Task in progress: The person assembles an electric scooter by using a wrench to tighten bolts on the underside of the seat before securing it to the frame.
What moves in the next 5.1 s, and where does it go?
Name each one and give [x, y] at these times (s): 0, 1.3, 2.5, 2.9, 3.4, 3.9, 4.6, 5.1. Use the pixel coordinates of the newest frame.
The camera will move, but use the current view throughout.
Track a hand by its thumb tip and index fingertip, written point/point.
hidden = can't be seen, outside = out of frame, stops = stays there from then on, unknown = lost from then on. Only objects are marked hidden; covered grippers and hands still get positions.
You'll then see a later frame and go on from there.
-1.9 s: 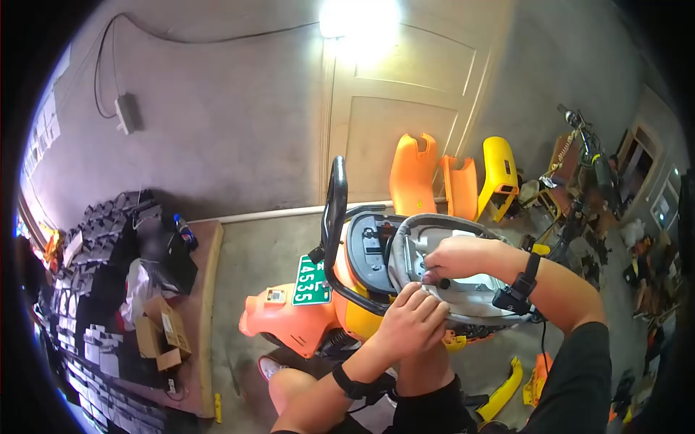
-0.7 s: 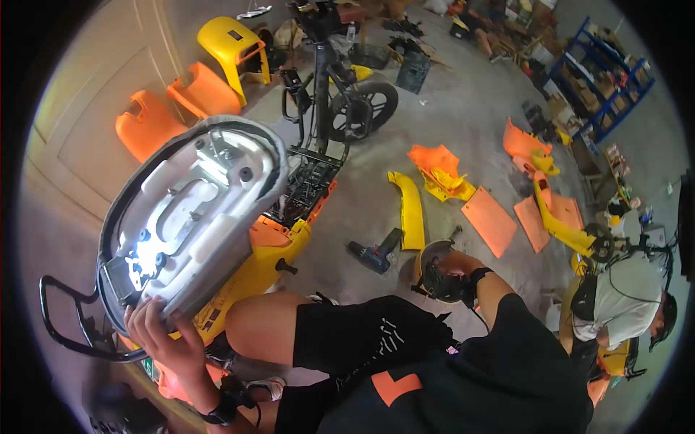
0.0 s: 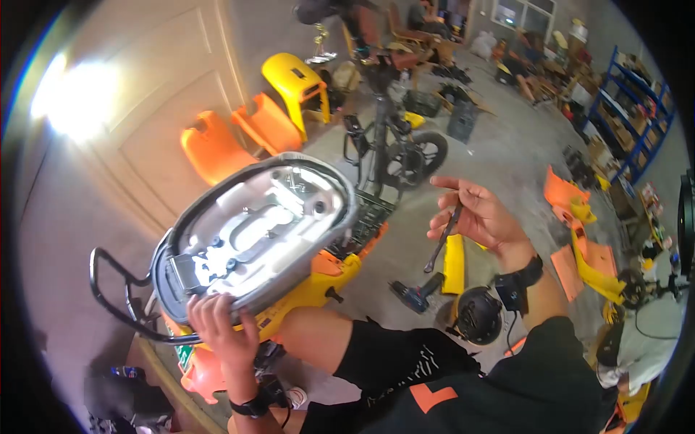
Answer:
grey scooter seat with white underside: [258, 239] [212, 254] [204, 260] [201, 263] [206, 259] [216, 258] [215, 249] [214, 251]
metal wrench: [443, 239] [223, 239] [216, 264] [219, 265] [219, 261] [233, 220] [206, 223] [199, 238]
left hand: [240, 307]/[228, 296] [247, 310]/[230, 299] [241, 310]/[224, 302] [243, 310]/[223, 302] [242, 308]/[230, 305] [244, 317]/[232, 306] [253, 316]/[240, 307] [246, 307]/[234, 304]
right hand: [464, 192]/[434, 184] [227, 243]/[233, 228] [233, 270]/[211, 247] [229, 270]/[223, 249] [225, 265]/[237, 249] [244, 217]/[253, 199] [204, 209]/[197, 200] [189, 220]/[177, 224]

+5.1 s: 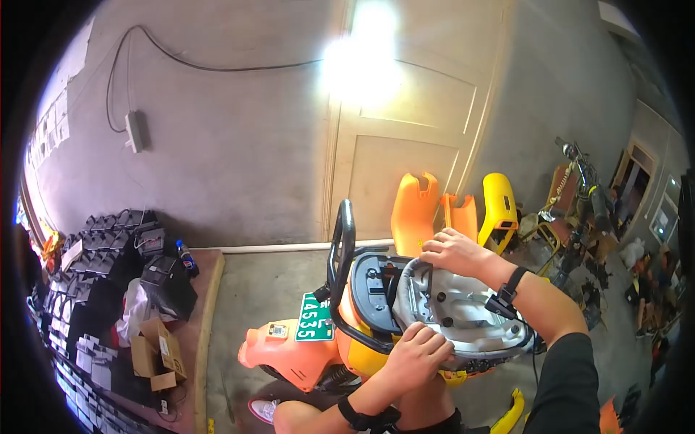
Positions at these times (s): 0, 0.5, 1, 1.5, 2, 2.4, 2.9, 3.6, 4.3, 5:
grey scooter seat with white underside: [467, 308] [467, 310] [458, 310] [458, 310] [448, 314] [451, 319] [452, 314] [460, 310] [462, 311] [466, 314]
metal wrench: [430, 282] [432, 282] [432, 285] [429, 291] [423, 287] [426, 288] [427, 285] [424, 284] [429, 295] [438, 266]
right hand: [434, 265]/[424, 258] [432, 278]/[430, 274] [441, 277]/[434, 272] [435, 300]/[438, 292] [436, 291]/[428, 291] [437, 296]/[434, 291] [434, 299]/[431, 278] [437, 282]/[430, 274] [430, 303]/[423, 270] [440, 271]/[437, 247]

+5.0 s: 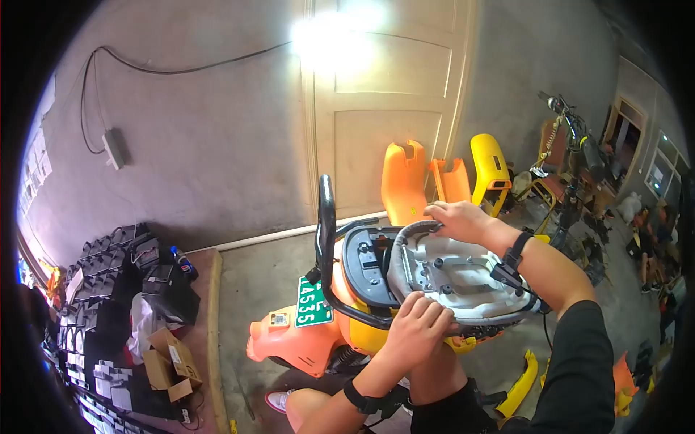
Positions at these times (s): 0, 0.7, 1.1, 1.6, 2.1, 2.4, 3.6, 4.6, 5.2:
grey scooter seat with white underside: [465, 280] [459, 277] [459, 278] [460, 278] [460, 278] [461, 274] [487, 277] [479, 272] [460, 270]
metal wrench: [430, 232] [430, 256] [427, 260] [423, 259] [439, 244] [494, 239] [533, 361] hidden [479, 266]
left hand: [451, 324]/[449, 315] [451, 326]/[448, 315] [451, 324]/[448, 315] [450, 322]/[447, 314] [453, 327]/[447, 315] [448, 325]/[445, 314] [450, 321]/[445, 308] [458, 297]/[454, 292] [465, 313]/[452, 305]
right hand: [433, 238]/[427, 213] [429, 261]/[418, 242] [431, 267]/[417, 260] [427, 268]/[420, 260] [433, 249]/[435, 250] [492, 246]/[489, 246] [539, 347]/[530, 353] [505, 326]/[497, 333] [477, 271]/[474, 266]

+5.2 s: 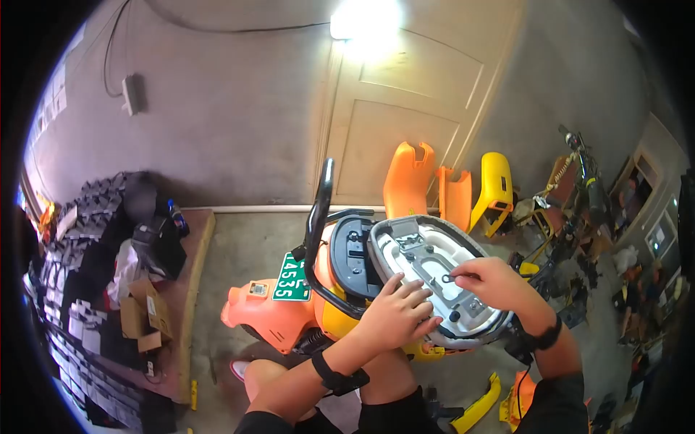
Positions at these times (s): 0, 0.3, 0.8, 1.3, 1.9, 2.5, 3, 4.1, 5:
metal wrench: [460, 278] [442, 281] [440, 282] [447, 286] [441, 288] [433, 290] [435, 291] [441, 279] [439, 285]
left hand: [437, 320]/[426, 309] [439, 319]/[423, 311] [440, 324]/[435, 312] [443, 354]/[454, 342] [441, 359]/[450, 334] [446, 360]/[448, 349] [448, 358]/[448, 348] [446, 362]/[446, 349] [444, 365]/[449, 347]
right hand: [457, 282]/[456, 276] [440, 280]/[446, 283] [439, 283]/[450, 288] [451, 296]/[453, 286] [445, 302]/[450, 298] [435, 308]/[442, 300] [436, 307]/[465, 291] [451, 303]/[467, 287] [445, 283]/[456, 303]

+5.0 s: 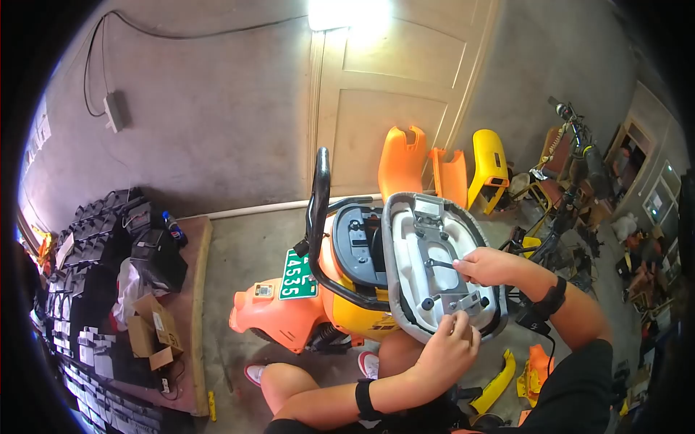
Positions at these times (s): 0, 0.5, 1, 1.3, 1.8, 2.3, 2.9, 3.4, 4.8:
metal wrench: [447, 266] [445, 264] [440, 252] [425, 236] [429, 257] [415, 246] [398, 233] [408, 276] [442, 230]
left hand: [462, 346]/[465, 327] [459, 342]/[458, 338] [458, 343]/[457, 340] [461, 344]/[461, 338] [459, 349]/[461, 344] [463, 347]/[464, 341] [471, 347]/[469, 340] [465, 348]/[465, 341] [457, 345]/[462, 336]
right hand: [453, 263]/[466, 283] [450, 264]/[461, 276] [442, 250]/[447, 240] [423, 239]/[421, 231] [416, 237]/[416, 238] [420, 246]/[410, 247] [411, 246]/[389, 228] [411, 285]/[398, 277] [462, 220]/[459, 222]

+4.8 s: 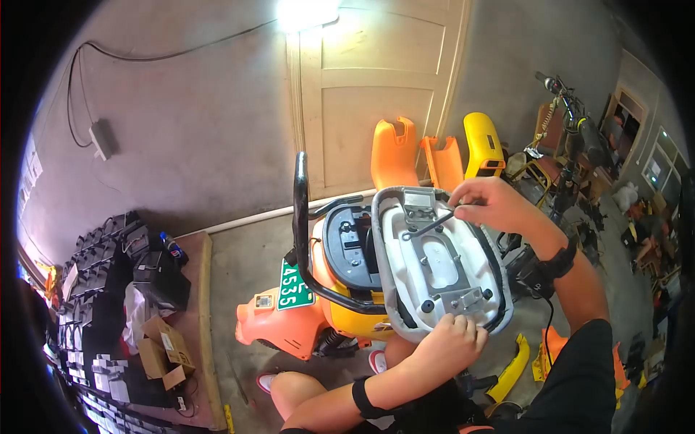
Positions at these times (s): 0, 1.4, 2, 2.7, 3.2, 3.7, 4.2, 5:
metal wrench: [434, 225] [432, 201] [429, 226] [438, 212] [444, 203] hidden hidden hidden
left hand: [462, 343]/[466, 333] [399, 279]/[400, 278] stops
right hand: [454, 212]/[452, 214] [440, 225]/[444, 206] [430, 247]/[434, 225] [415, 269]/[432, 256] [431, 260]/[424, 258] [422, 261]/[431, 253] [423, 261]/[429, 253] [421, 262]/[426, 249]

